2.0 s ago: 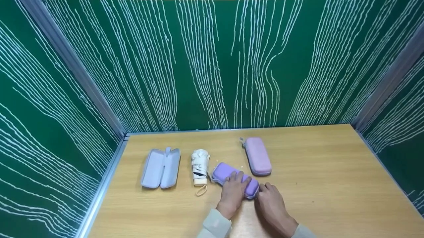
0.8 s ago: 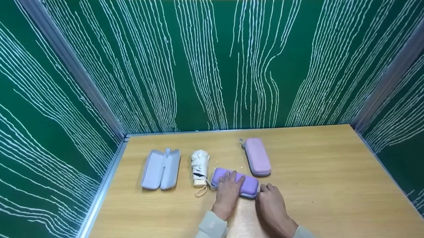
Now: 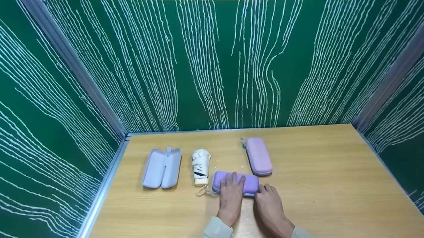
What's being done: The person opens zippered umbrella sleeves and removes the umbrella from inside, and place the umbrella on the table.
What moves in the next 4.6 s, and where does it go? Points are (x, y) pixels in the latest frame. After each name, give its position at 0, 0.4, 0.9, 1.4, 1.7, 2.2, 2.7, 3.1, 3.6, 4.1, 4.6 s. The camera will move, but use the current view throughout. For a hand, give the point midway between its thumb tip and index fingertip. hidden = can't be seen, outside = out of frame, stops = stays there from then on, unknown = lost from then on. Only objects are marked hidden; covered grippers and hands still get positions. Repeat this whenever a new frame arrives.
left hand: (253, 182) (254, 183) (251, 184) (248, 183) (249, 183) (245, 184) stops
right hand: (268, 193) (266, 194) (267, 194) (266, 195) (265, 196) (264, 197) (261, 197) (259, 198) (255, 198) (252, 197) (250, 197)

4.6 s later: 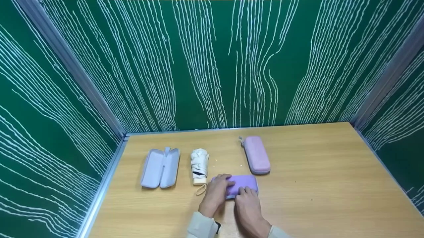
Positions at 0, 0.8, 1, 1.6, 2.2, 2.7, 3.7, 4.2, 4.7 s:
right hand: (248, 196) (241, 195) (241, 195) (240, 195) (247, 200) (254, 192) (257, 187) (257, 189) (257, 193)

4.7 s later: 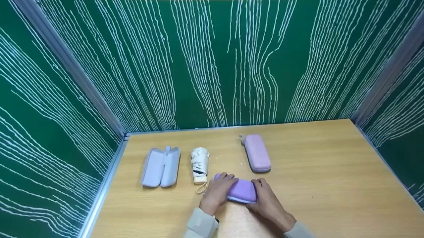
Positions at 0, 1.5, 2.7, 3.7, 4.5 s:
right hand: (258, 191) (251, 198) (248, 198) (245, 199) (243, 200)

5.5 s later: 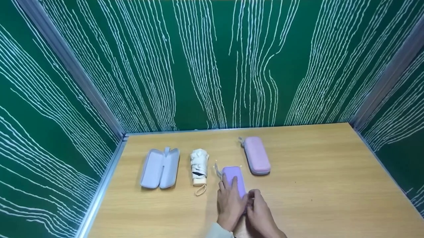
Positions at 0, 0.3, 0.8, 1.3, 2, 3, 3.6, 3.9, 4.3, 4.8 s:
left hand: (249, 183) (250, 184) (246, 183) (242, 181) (231, 179) (230, 184) (225, 184) (223, 184) (220, 186) (219, 186)
right hand: (257, 197) (256, 192) (253, 192) (251, 192) (253, 193) (259, 193) (260, 194) (260, 194) (260, 194) (246, 193)

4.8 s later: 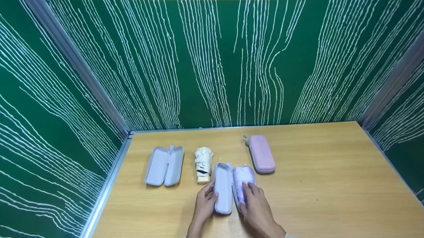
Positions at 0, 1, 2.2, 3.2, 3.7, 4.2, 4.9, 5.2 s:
purple zippered umbrella case: (234, 189) (234, 191) (233, 191) (226, 198) (219, 206) (206, 211) (187, 214) (180, 214)
lavender folded umbrella: (245, 189) (245, 189) (246, 189) (251, 186) (251, 190) (246, 196) (237, 202) (233, 203)
left hand: (223, 184) (222, 187) (222, 188) (214, 195) (206, 201) (194, 206) (176, 211) (169, 212)
right hand: (250, 191) (251, 187) (252, 185) (262, 185) (261, 188) (257, 193) (244, 201) (238, 203)

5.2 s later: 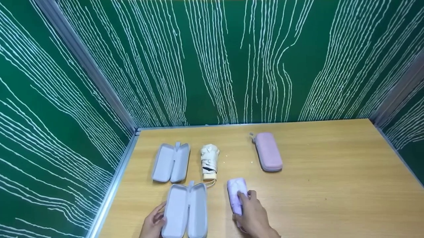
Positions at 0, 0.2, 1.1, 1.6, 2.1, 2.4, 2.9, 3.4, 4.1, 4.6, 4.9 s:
purple zippered umbrella case: (186, 211) (182, 211) (166, 211) (160, 210) stops
lavender folded umbrella: (239, 201) (237, 202) (225, 206) (222, 206) (217, 207) (213, 207) stops
left hand: (175, 209) (172, 210) (154, 210) (148, 211) (146, 211) (145, 210) (145, 209) (146, 202) (205, 186) (235, 185) (252, 187)
right hand: (244, 201) (242, 202) (230, 207) (226, 208) (221, 208) (217, 208) (214, 208) (228, 201) (258, 192) (270, 188) (276, 186)

